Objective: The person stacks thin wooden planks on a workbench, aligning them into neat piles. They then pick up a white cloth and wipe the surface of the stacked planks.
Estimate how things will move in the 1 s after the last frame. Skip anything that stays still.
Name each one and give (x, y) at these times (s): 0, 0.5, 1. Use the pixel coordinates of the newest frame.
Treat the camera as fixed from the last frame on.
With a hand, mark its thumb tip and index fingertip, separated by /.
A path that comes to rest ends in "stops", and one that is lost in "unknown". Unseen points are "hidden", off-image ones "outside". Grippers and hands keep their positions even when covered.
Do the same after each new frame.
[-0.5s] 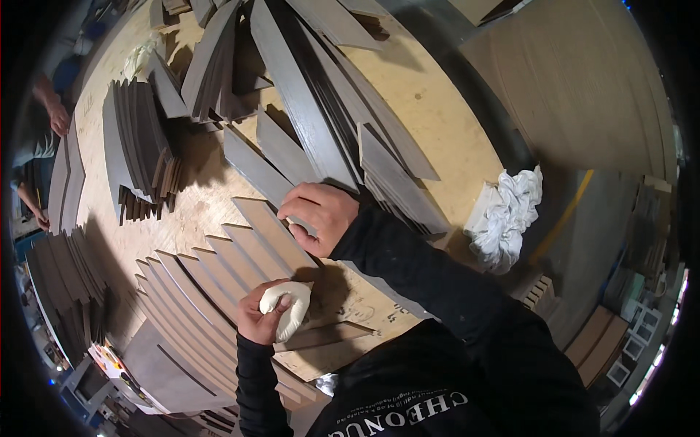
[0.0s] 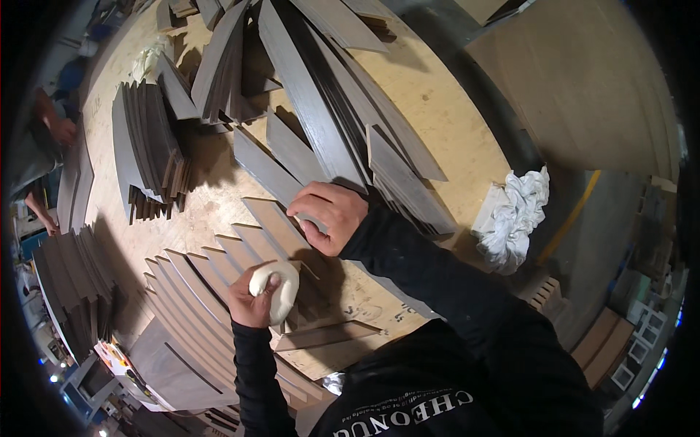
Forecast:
white putty-like wad: (278, 288) (239, 242) (239, 298)
left hand: (278, 275)/(272, 265) (235, 225)/(232, 222) (228, 281)/(229, 273)

